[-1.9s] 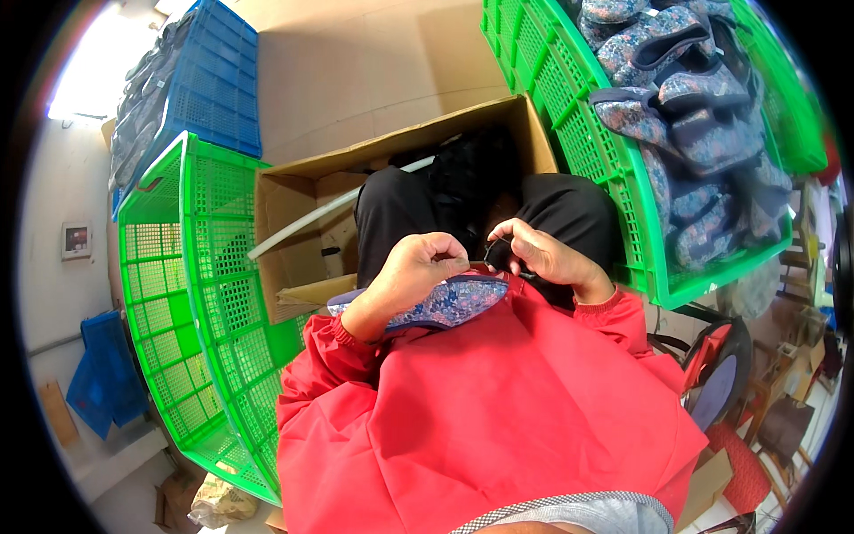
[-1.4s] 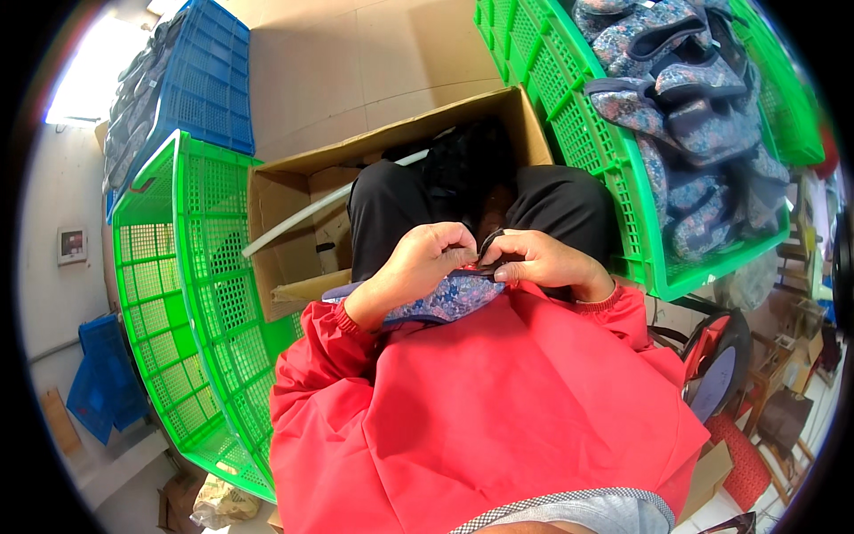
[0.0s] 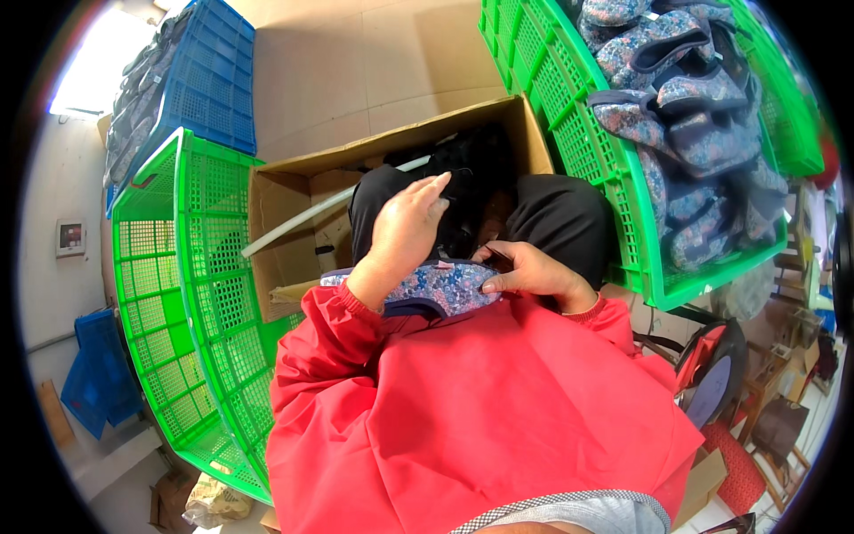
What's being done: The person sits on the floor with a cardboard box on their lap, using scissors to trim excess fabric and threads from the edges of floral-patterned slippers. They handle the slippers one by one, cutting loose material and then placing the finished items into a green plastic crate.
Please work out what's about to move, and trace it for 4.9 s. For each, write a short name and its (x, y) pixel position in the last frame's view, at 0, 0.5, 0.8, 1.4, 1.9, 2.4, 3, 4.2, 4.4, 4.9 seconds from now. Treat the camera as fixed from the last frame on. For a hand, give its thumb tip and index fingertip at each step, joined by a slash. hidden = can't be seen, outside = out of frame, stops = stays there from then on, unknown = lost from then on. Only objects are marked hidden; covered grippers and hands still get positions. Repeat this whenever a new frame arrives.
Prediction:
floral slipper with navy lining: (424, 288) (409, 234) (394, 227) (408, 221) (423, 226) (431, 276) (433, 259) (384, 214) (405, 194) (432, 229)
small black-handled scissors: (498, 258) (509, 235) (495, 249) (447, 152) (451, 137) (460, 218) (483, 232) (449, 203) (468, 190) (472, 244)
left hand: (440, 203)/(447, 181) (336, 238)/(302, 204) (358, 211)/(315, 179) (387, 201)/(361, 147) (393, 200)/(390, 150) (420, 259)/(428, 248) (385, 262)/(418, 230) (358, 219)/(364, 201) (376, 192)/(398, 175) (419, 236)/(429, 230)
right hand: (482, 288)/(474, 270) (492, 245)/(485, 243) (475, 262)/(470, 253) (424, 215)/(432, 149) (442, 178)/(428, 143) (462, 249)/(448, 242) (459, 238)/(452, 240) (429, 244)/(437, 212) (447, 248)/(461, 214) (458, 279)/(462, 262)

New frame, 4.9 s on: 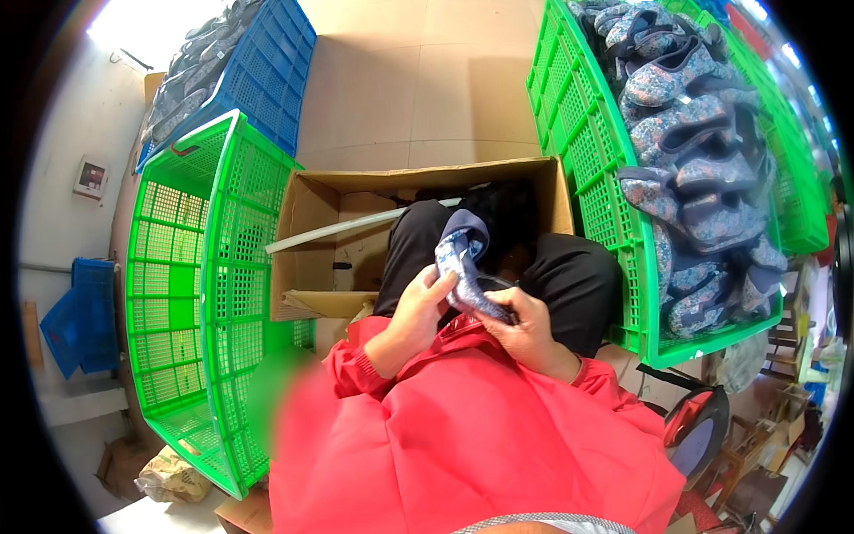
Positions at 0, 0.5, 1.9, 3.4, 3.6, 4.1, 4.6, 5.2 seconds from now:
floral slipper with navy lining: (463, 264) (442, 264) (425, 255) (428, 250) (428, 242) (420, 240) stops
small black-handled scissors: (496, 284) hidden hidden hidden hidden hidden (454, 242) (473, 249)
left hand: (450, 269)/(459, 266) (418, 270)/(407, 266) (423, 286)/(409, 282) (418, 256)/(410, 235) (413, 235)/(405, 215) (391, 213)/(387, 208) (388, 221)/(389, 217) (381, 223)/(376, 207)
right hand: (479, 314)/(485, 298) (434, 284)/(450, 283) (417, 229)/(434, 230) (465, 266)/(456, 240) (463, 264)/(454, 239) (453, 265)/(444, 241) (450, 269)/(440, 245) (470, 269)/(458, 256)

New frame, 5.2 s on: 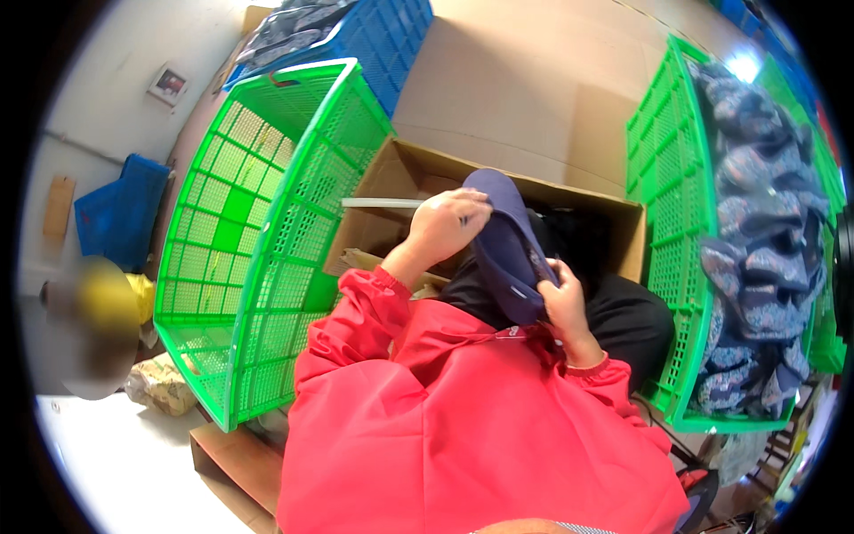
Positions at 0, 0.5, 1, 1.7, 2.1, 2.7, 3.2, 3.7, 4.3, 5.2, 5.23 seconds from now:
floral slipper with navy lining: (507, 247) (504, 283) (509, 299) (521, 302) (548, 301) (593, 329) (580, 336) (550, 289) (431, 243) hidden hidden
small black-handled scissors: (552, 266) (570, 297) (551, 305) (551, 315) hidden hidden hidden hidden (571, 302) (559, 311) (562, 311)
left hand: (476, 213)/(474, 196) (466, 226)/(478, 223) (487, 287)/(494, 216) (524, 279)/(511, 228) (562, 325)/(560, 254) (590, 384)/(604, 344) (578, 380)/(573, 338) (512, 287)/(506, 256) (377, 268)/(385, 250) (353, 262)/(354, 249) (348, 263)/(346, 251)
right hand: (544, 284)/(536, 268) (553, 304)/(546, 296) (531, 313)/(533, 309) (528, 324)/(523, 305) (555, 303)/(549, 289) (611, 284)/(602, 278) (588, 285)/(575, 284) (590, 289)/(574, 288) (579, 275)/(563, 281) (567, 287)/(560, 291) (566, 289)/(559, 292)

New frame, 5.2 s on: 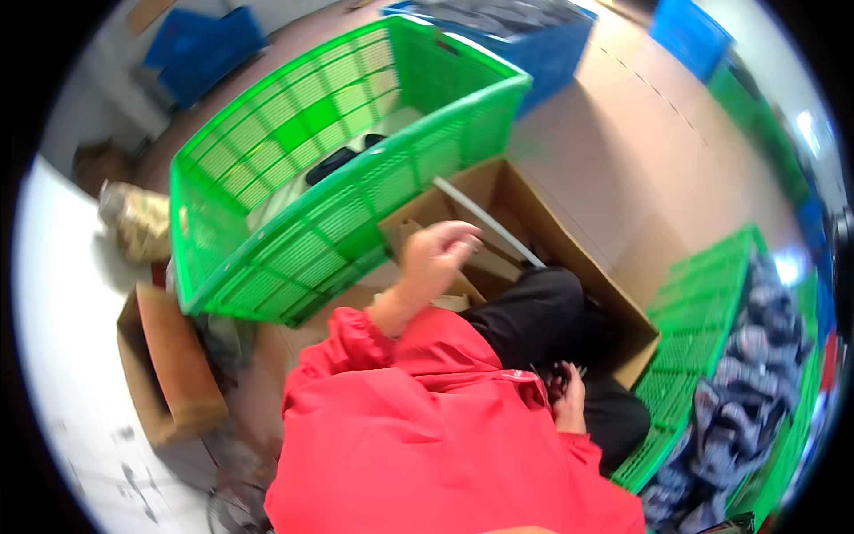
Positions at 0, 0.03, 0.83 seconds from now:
left hand: (468, 238)/(474, 228) (461, 236)/(466, 225) (362, 166)/(348, 166)

